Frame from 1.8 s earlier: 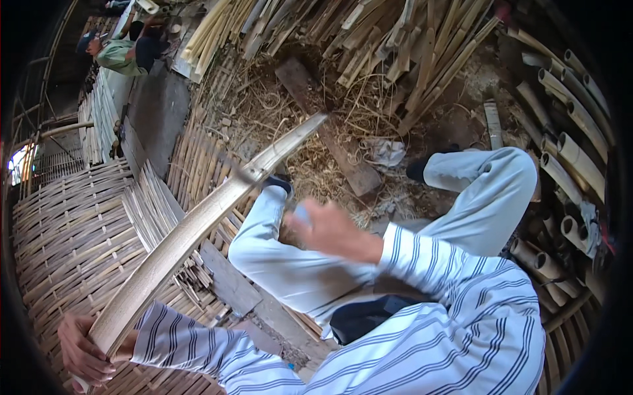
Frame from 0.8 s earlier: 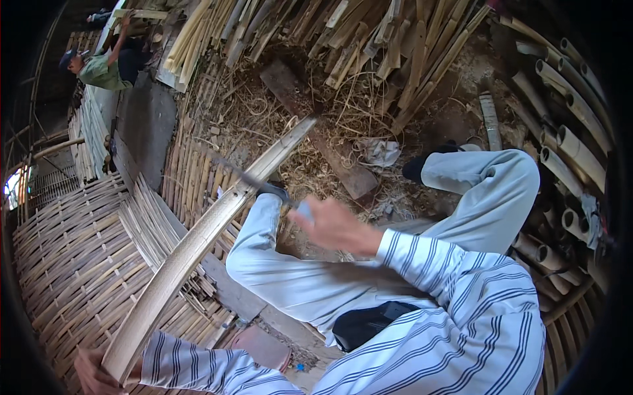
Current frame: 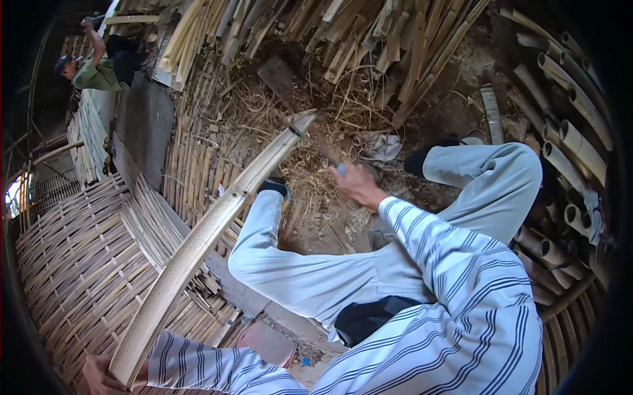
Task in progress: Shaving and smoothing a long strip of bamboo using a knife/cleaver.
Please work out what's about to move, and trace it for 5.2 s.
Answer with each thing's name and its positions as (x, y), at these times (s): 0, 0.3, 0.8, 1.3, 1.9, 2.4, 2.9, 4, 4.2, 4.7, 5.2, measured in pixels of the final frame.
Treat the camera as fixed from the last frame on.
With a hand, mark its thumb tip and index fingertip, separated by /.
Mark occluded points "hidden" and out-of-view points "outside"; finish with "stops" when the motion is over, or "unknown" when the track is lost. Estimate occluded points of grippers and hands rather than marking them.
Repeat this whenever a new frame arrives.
long wide bamboo strip: (200, 239) (199, 237) (196, 236) (192, 231) (200, 216) (199, 220) (197, 221) (203, 221) (205, 219) (253, 229) (295, 193)
long knife with pale blue handle: (321, 151) (250, 192) (263, 176) (292, 163) (320, 140) (308, 156) (327, 141) (343, 133) (342, 123) (386, 81) (464, 71)
left hand: outside outside outside outside/(102, 389) (84, 394)/(84, 376) unknown
right hand: (331, 174)/(340, 176) (287, 216)/(302, 214) (295, 201)/(308, 203) (313, 186)/(323, 190) (327, 166)/(337, 174) (321, 174)/(334, 175) (338, 164)/(349, 165) (351, 149)/(361, 164) (346, 148)/(356, 162) (342, 125)/(353, 128) (416, 83)/(426, 81)

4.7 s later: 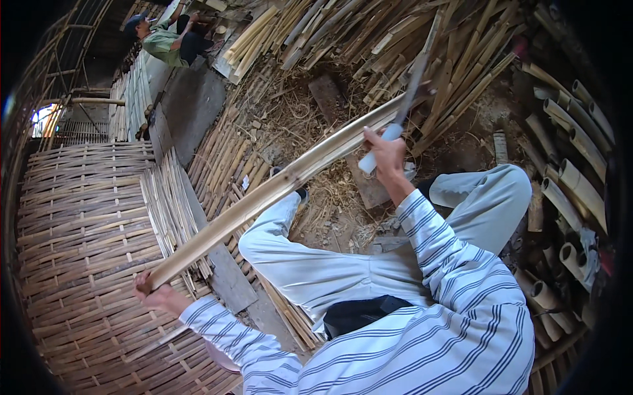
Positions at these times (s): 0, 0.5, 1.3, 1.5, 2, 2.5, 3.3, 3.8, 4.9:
long wide bamboo strip: (277, 188) (321, 162) (357, 136) (360, 136) (377, 132) (401, 117) outside (210, 42) (211, 56)
long knife with pale blue handle: (408, 101) (465, 96) (502, 91) (502, 92) (514, 98) (520, 97) outside (376, 72) (357, 144)
left hand: (132, 289)/(135, 283) (171, 261)/(179, 251) (210, 215)/(215, 211) (221, 213)/(225, 209) (233, 206)/(237, 200) (248, 197)/(257, 193) outside (173, 11)/(163, 3) (166, 17)/(160, 16)
right hand: (368, 127)/(377, 134) (427, 102)/(436, 102) (466, 86)/(473, 84) (473, 87)/(476, 82) (479, 92)/(482, 89) (483, 88)/(493, 95) (349, 28)/(372, 11) (376, 131)/(387, 140) (392, 201)/(401, 218)

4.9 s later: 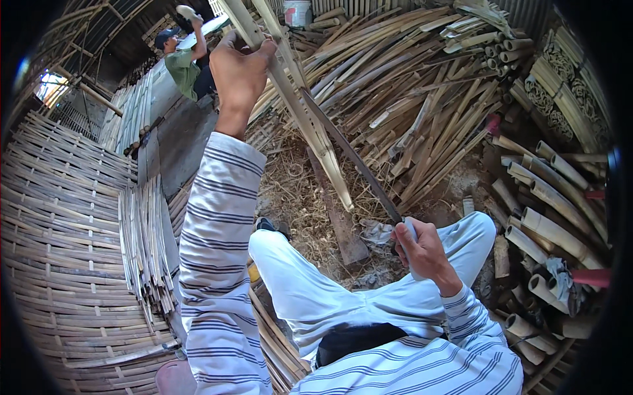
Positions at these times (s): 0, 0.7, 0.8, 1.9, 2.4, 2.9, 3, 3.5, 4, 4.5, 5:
long wide bamboo strip: (287, 89) (326, 99) (327, 100) (318, 122) (318, 119) (310, 116) (313, 112) (310, 110) (304, 111) (325, 113) (329, 119)
long knife with pale blue handle: (374, 184) (364, 131) (365, 131) (355, 173) (362, 172) (361, 176) (363, 174) (362, 172) (356, 175) (357, 185) (363, 201)
thin split bamboo sliver: (283, 47) (334, 75) (336, 77) (327, 100) (325, 96) (323, 97) (327, 96) (320, 97) (320, 95) (340, 106) (342, 110)
left hand: (270, 41)/(261, 37) (328, 39)/(313, 32) (328, 39)/(312, 32) (310, 7)/(308, 32) (303, 14)/(310, 34) (294, 14)/(301, 34) (299, 17)/(304, 32) (292, 18)/(296, 30) (280, 21)/(290, 33) (312, 13)/(321, 31) (319, 18)/(327, 35)
right hand: (398, 225)/(400, 244) (380, 164)/(377, 182) (379, 162)/(376, 182) (363, 201)/(371, 204) (362, 195)/(373, 204) (371, 176)/(370, 202) (371, 177)/(373, 197) (367, 184)/(377, 196) (363, 194)/(375, 199) (363, 202)/(372, 209) (364, 210)/(372, 215)

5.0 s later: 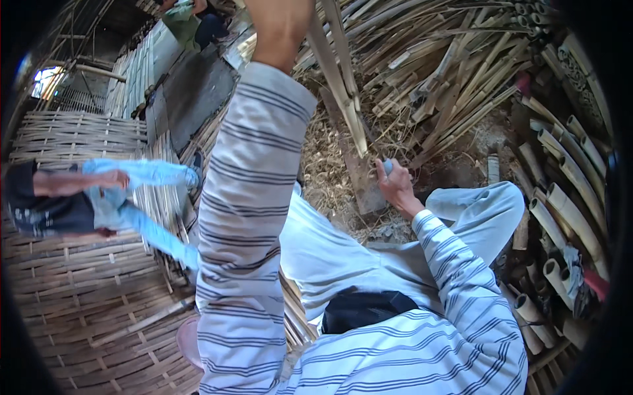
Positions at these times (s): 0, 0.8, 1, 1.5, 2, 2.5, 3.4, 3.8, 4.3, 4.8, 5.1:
long wide bamboo strip: (324, 57) (352, 60) (342, 55) (323, 50) (318, 51) (341, 54) (298, 31) (291, 40) (293, 54) (323, 56) (347, 51)
long knife with pale blue handle: (376, 150) (385, 137) (381, 132) (378, 152) (377, 158) (382, 136) (378, 131) (380, 151) (364, 127) (360, 110) (385, 163)
thin split bamboo sliver: (341, 44) (377, 51) (375, 49) (342, 49) (331, 58) (368, 47) (343, 19) (307, 29) (312, 35) (347, 51) (370, 51)
right hand: (377, 160)/(387, 166) (396, 170)/(403, 167) (399, 166)/(404, 165) (381, 177)/(388, 177) (389, 161)/(393, 188) (413, 169)/(420, 166) (414, 160)/(417, 157) (386, 180)/(394, 183) (378, 162)/(390, 164) (372, 133)/(379, 137) (381, 166)/(388, 172)

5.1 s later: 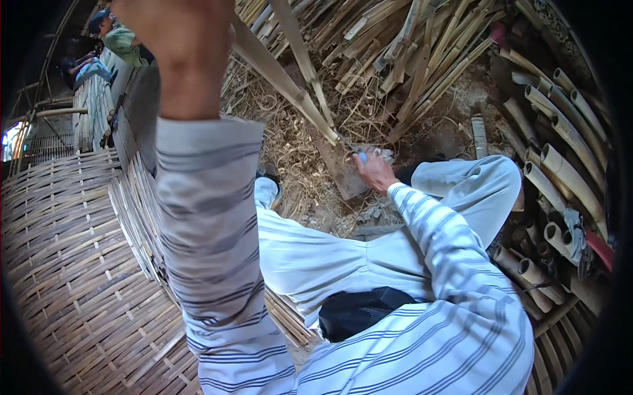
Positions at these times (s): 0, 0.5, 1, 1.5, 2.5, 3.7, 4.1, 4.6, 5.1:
long wide bamboo strip: (255, 54) (217, 67) (229, 81) (176, 95) (159, 130) (176, 99) (155, 147) (145, 175) (134, 176)
long knife with pale blue handle: (352, 148) (345, 157) (351, 151) (356, 164) (306, 16) (507, 75) (425, 113) (353, 132) (338, 131)
thin split bamboo sliver: (295, 39) (261, 49) (262, 59) (203, 55) outside (451, 100) stops
left hand: outside outside outside (121, 20)/(118, 25) (108, 64)/(105, 57) (96, 37)/(122, 37) (56, 122)/(78, 133) (49, 176)/(76, 194) (60, 170)/(84, 176)
right hand: (348, 154)/(358, 157) (335, 170)/(343, 174) (366, 168)/(366, 164) (388, 192)/(388, 187) (308, 78)/(318, 71) (483, 64)/(477, 71) (416, 115)/(420, 118) (357, 157)/(362, 170) (350, 153)/(359, 165)

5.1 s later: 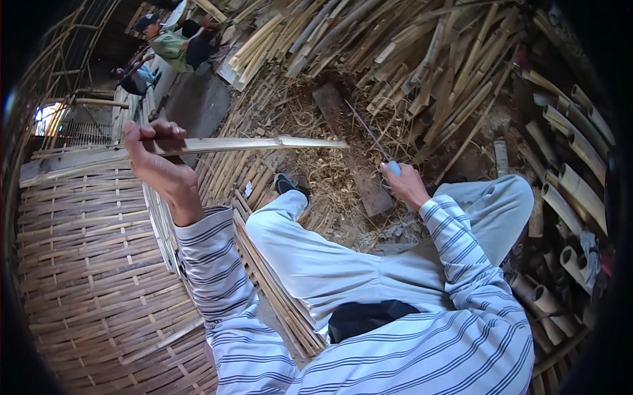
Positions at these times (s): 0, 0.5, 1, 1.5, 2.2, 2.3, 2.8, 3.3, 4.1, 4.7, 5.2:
long wide bamboo strip: (196, 145) (186, 154) (212, 155) (223, 162) (238, 156) (235, 154) (244, 124) (220, 126) (241, 126) (239, 120) (248, 124)
long knife with pale blue handle: (378, 144) (385, 143) (367, 144) (302, 157) (316, 148) (312, 147) (327, 143) (313, 151) (323, 153) (328, 146) (340, 159)
left hand: (130, 124)/(152, 135) (108, 139)/(126, 161) (126, 144)/(144, 164) (131, 157)/(151, 185) (150, 171)/(163, 189) (149, 163)/(164, 183) (162, 95)/(172, 112) (98, 136)/(162, 88) (94, 128)/(164, 118) (103, 110)/(170, 109) (104, 124)/(177, 115)
right hand: (386, 166)/(394, 179) (392, 161)/(398, 174) (381, 171)/(384, 185) (322, 186)/(336, 198) (326, 175)/(346, 187) (329, 173)/(348, 185) (337, 156)/(334, 185) (332, 173)/(344, 187) (338, 177)/(350, 191) (364, 180)/(366, 173) (355, 199)/(361, 201)

